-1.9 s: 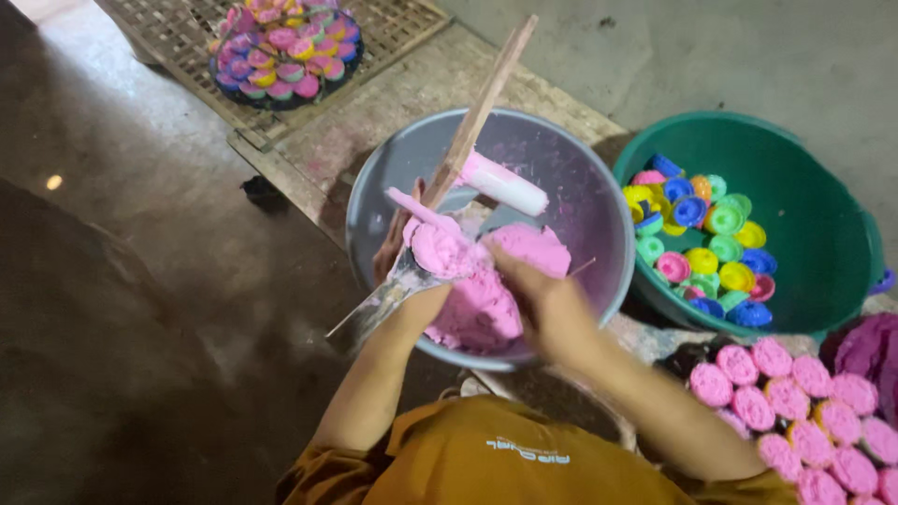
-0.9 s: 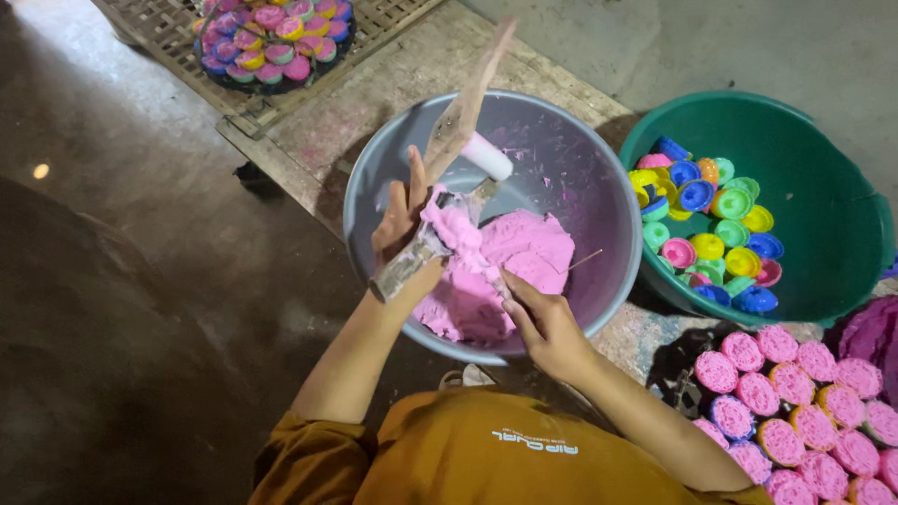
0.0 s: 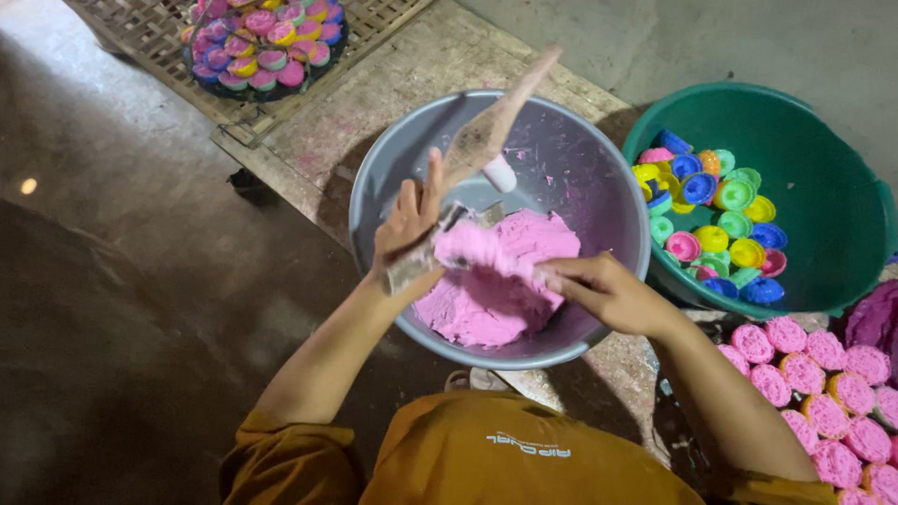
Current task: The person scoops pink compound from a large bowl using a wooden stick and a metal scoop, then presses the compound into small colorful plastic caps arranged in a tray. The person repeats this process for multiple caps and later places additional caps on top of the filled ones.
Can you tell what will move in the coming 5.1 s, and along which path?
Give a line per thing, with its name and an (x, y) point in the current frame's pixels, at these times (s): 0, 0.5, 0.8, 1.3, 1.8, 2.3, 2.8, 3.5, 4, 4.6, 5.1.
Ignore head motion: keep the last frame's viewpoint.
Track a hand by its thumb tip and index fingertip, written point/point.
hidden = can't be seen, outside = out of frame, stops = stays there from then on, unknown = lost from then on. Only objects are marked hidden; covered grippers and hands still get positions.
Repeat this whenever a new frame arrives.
wooden lever press with brass nozzle: (452, 210) (527, 232) (745, 404) outside outside outside outside outside outside outside outside
wooden scooping stick: (512, 267) (541, 312) stops
left hand: (452, 223)/(423, 153) (496, 292)/(510, 298) (656, 426)/(670, 397) outside outside (842, 442)/(862, 462) (843, 421)/(853, 444) (851, 427)/(865, 447) (799, 454)/(807, 464) (710, 492)/(712, 483) (683, 474)/(689, 474)
right hand: (557, 282)/(540, 272) (615, 272)/(603, 197) outside/(847, 325) outside outside outside outside outside outside outside outside

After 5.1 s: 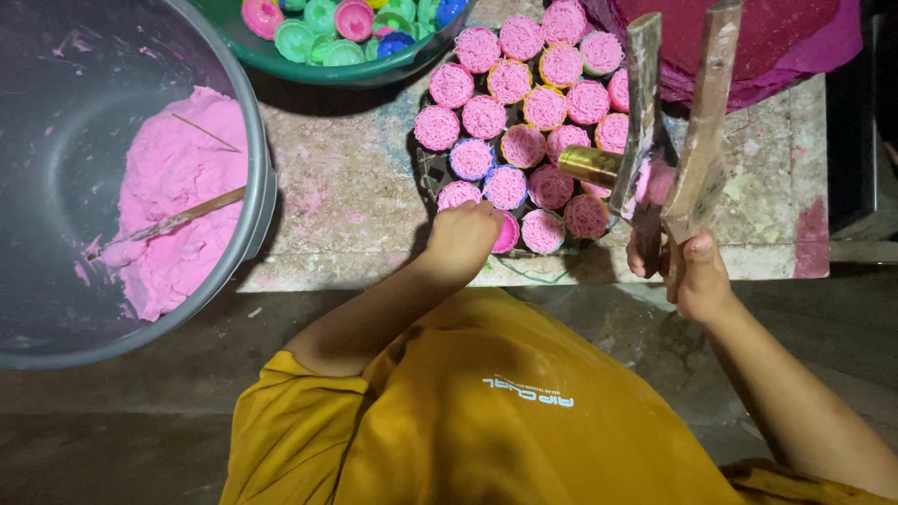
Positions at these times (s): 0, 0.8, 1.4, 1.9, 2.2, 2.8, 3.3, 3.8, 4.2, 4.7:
wooden lever press with brass nozzle: (673, 171) (532, 192) (514, 195) (517, 193) (536, 184) (544, 170) (605, 137) (695, 220) (682, 204) (682, 204)
left hand: (485, 233)/(491, 229) (392, 118)/(429, 136) (393, 126)/(415, 147) (404, 113)/(424, 136) (421, 110)/(438, 131) (432, 109)/(479, 118) (465, 243)/(480, 208) (408, 216)/(413, 187) (351, 132)/(360, 106) outside
right hand: (708, 245)/(640, 229) (592, 198)/(607, 248) (561, 210)/(584, 250) (565, 205)/(584, 240) (580, 194)/(597, 229) (599, 181)/(616, 216) (656, 178)/(627, 209) (667, 253)/(701, 272) (646, 122)/(699, 90) outside

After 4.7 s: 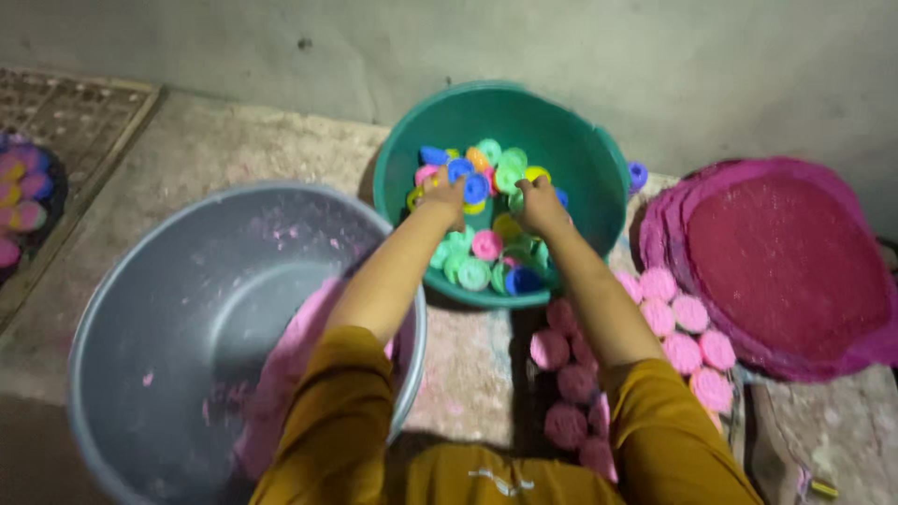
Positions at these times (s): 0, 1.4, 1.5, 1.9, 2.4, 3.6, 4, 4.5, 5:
yellow plastic cap: hidden hidden hidden (572, 373) (575, 409) stops
yellow plastic cap: hidden hidden hidden hidden (606, 416) (625, 444) stops
green plastic cap: (516, 201) (575, 331) (580, 332) (588, 377) (624, 423) (605, 381) stops
yellow plastic cap: hidden hidden hidden hidden hidden (601, 349) (589, 304) (600, 305) (600, 305)
blue plastic cap: (473, 187) (568, 307) (560, 334) (513, 400) (514, 399) (606, 345) (602, 298) (648, 289) (651, 293)
left hand: (466, 231)/(467, 171) (566, 331)/(574, 249) (563, 360)/(568, 282) (528, 426)/(517, 372) (528, 425)/(518, 371) (616, 380)/(608, 305) (585, 360)/(585, 315) (606, 344)/(600, 295) (542, 329)/(547, 301)
right hand: (502, 210)/(502, 170) (561, 349)/(577, 310) (569, 354)/(578, 311) (579, 402)/(583, 354) (602, 446)/(607, 388) (604, 341)/(602, 332) (609, 294)/(612, 290) (660, 281)/(662, 272) (537, 251)/(535, 230)

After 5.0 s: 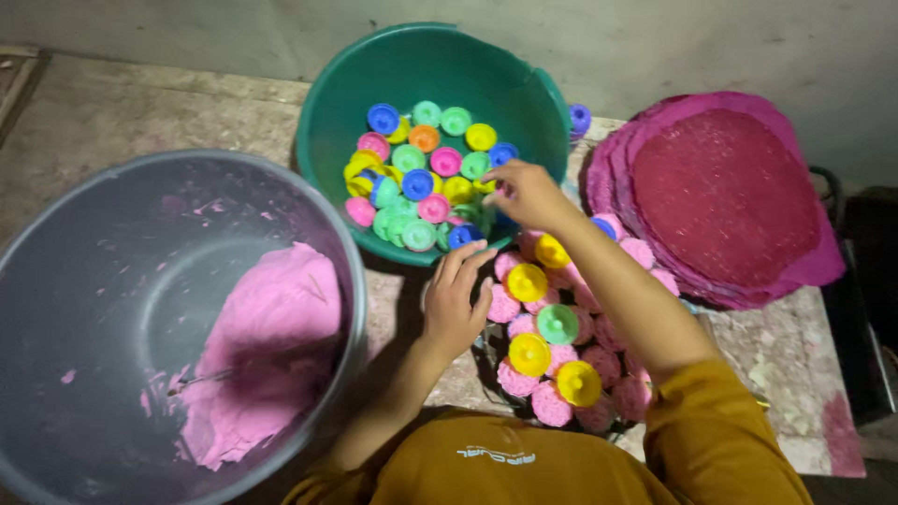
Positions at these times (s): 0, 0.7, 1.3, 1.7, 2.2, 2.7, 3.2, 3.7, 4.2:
blue plastic cap: (464, 237) (477, 223) (577, 273) (589, 282) (615, 261) (648, 249) (623, 253) stops
pink plastic cap: hidden (456, 217) (525, 257) (578, 288) (604, 266) (593, 272) stops
pink plastic cap: hidden hidden (489, 288) (508, 306) (484, 306) (479, 305) (481, 308) (550, 326) (645, 289)
left hand: (489, 283)/(492, 253) (446, 278)/(450, 255) (486, 289)/(496, 264) (500, 296)/(513, 279) (475, 300)/(487, 281) (472, 301)/(484, 282) (474, 302)/(485, 282) (544, 330)/(552, 287) (484, 281)/(489, 245)
right hand: (483, 203)/(480, 181) (473, 242)/(453, 218) (572, 278)/(551, 258) (594, 275)/(597, 266) (624, 255)/(628, 251) (670, 242)/(667, 237) (644, 252)/(642, 248) (570, 321)/(566, 307) (665, 276)/(683, 258)

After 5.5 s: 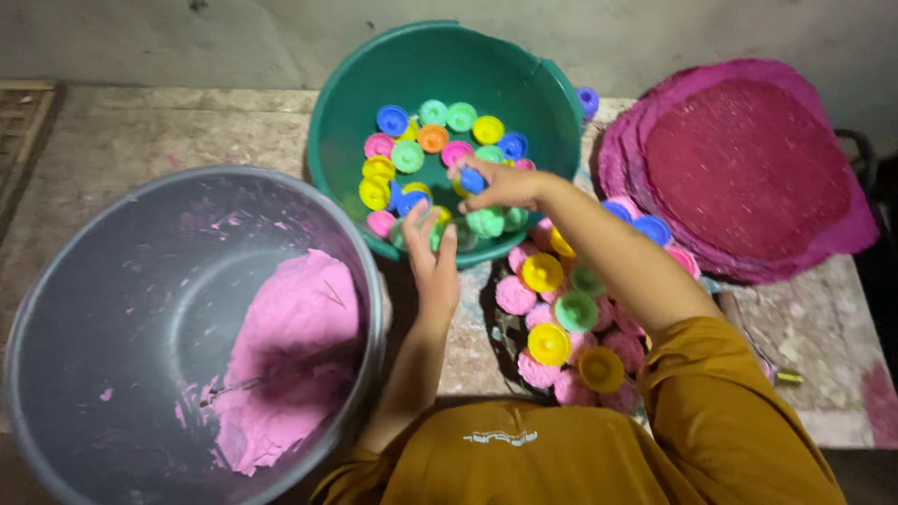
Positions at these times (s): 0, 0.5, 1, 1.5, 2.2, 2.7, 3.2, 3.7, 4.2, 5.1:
blue plastic cap: (471, 180) (638, 284) (626, 296) stops
green plastic cap: hidden (506, 318) (584, 338) (612, 332) (610, 330) (609, 329) (613, 338) stops
green plastic cap: hidden (519, 315) (605, 341) (632, 335) (649, 390) stops
green plastic cap: hidden hidden hidden hidden hidden hidden hidden hidden (404, 223) (584, 266)
left hand: (448, 230)/(421, 200) (489, 293)/(518, 286) (572, 314)/(595, 308) (589, 382)/(593, 341) (589, 375)/(593, 370) (577, 378)/(592, 359) (522, 339)/(528, 311) (486, 284)/(487, 260) (450, 237)/(454, 222) (566, 270)/(575, 256)
right hand: (460, 214)/(444, 181) (617, 312)/(644, 238) (615, 342)/(606, 306) (632, 326)/(639, 320) (653, 377)/(656, 370) (610, 345)/(617, 328) (628, 312)/(633, 296) (613, 279)/(618, 264) (499, 248)/(466, 209) (693, 258)/(682, 244)

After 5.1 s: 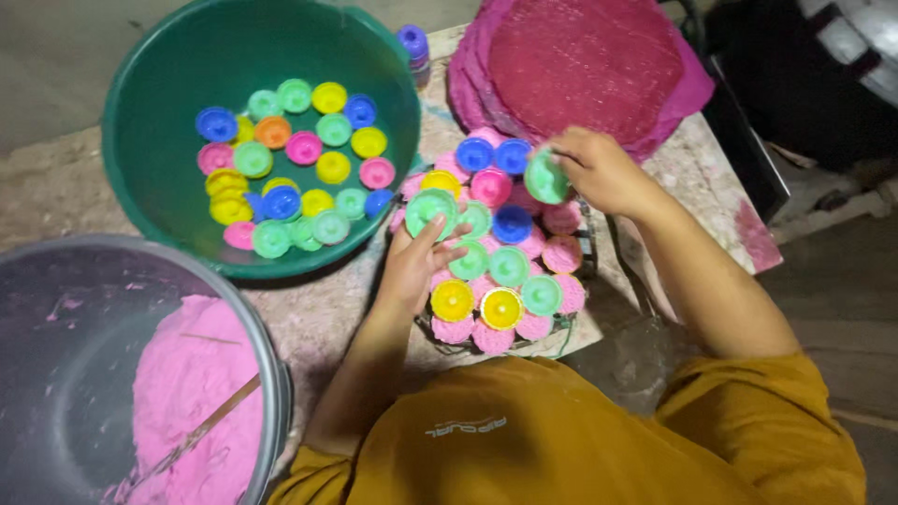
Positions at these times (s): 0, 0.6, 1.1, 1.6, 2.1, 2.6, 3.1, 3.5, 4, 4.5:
wooden lever press with brass nozzle: (634, 260) (634, 260) (634, 260) (634, 260) (634, 260) (643, 247) (492, 420) outside outside outside
wooden scooping stick: (194, 438) (194, 438) (194, 438) (194, 438) (194, 438) (194, 438) (194, 438) (194, 438) (194, 438) (172, 443)
green plastic cap: (547, 177) (556, 224) (554, 227) (554, 227) (554, 227) (554, 227) (554, 227) (554, 227) hidden hidden
green plastic cap: (431, 215) (512, 242) (587, 259) (566, 271) (560, 271) (560, 273) (560, 273) hidden hidden hidden
left hand: (439, 218)/(447, 200) (505, 246)/(515, 246) (543, 310)/(550, 292) (529, 306)/(531, 302) (526, 308)/(533, 303) (471, 298)/(475, 278) (522, 427)/(521, 371) outside outside outside
right hand: (552, 163)/(539, 153) (561, 232)/(558, 211) (591, 251)/(587, 241) (571, 257)/(573, 243) (559, 255)/(565, 242) (644, 291)/(673, 263) (596, 421)/(588, 371) outside/(497, 480) outside/(288, 493) (198, 412)/(192, 387)

